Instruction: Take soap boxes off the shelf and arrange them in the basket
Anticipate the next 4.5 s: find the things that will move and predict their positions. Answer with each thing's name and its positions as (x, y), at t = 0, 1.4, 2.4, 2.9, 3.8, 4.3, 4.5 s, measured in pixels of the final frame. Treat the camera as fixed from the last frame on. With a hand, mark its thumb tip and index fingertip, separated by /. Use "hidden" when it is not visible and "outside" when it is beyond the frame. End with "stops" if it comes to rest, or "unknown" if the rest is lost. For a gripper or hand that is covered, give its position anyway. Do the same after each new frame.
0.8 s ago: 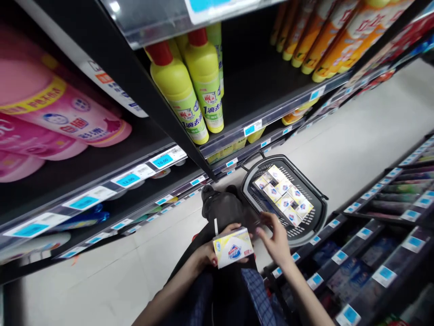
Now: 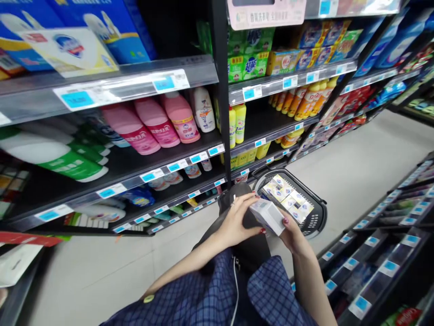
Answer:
white and yellow soap box: (269, 216) (260, 228) (259, 196) (268, 183) stops
left hand: (264, 232)/(260, 199) (257, 247)/(255, 211) (259, 202)/(258, 188) (250, 202)/(247, 189) stops
right hand: (282, 217)/(263, 206) (272, 243)/(245, 211) (257, 205)/(266, 185) (264, 187)/(273, 177) (266, 187)/(265, 184) stops

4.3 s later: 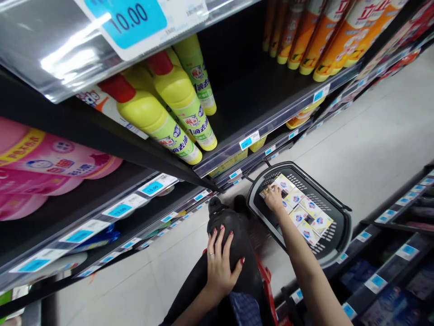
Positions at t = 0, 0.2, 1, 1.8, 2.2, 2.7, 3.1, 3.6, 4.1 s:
right hand: (267, 195)/(265, 192) (267, 195)/(263, 193) (282, 180)/(286, 174) (272, 200)/(284, 190) (259, 201)/(258, 191) (255, 197)/(252, 194) (259, 200)/(257, 194) (259, 201)/(257, 195) (268, 199)/(274, 193)

